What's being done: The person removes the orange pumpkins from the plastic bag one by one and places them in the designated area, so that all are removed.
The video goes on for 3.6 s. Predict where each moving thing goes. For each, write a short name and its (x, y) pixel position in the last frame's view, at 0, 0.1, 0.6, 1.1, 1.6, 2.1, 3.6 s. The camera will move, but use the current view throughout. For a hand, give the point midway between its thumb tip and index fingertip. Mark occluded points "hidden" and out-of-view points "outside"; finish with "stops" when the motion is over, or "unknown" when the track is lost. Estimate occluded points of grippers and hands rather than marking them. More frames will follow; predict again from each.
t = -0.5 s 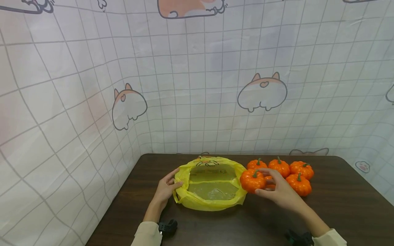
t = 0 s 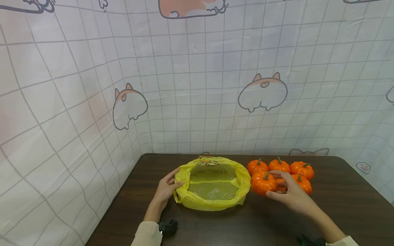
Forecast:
small orange pumpkin: (263, 183) (265, 184) (275, 187) (284, 193) (291, 197) (293, 200) (294, 204)
right hand: (264, 179) (266, 179) (275, 183) (284, 188) (291, 193) (293, 196) (294, 199)

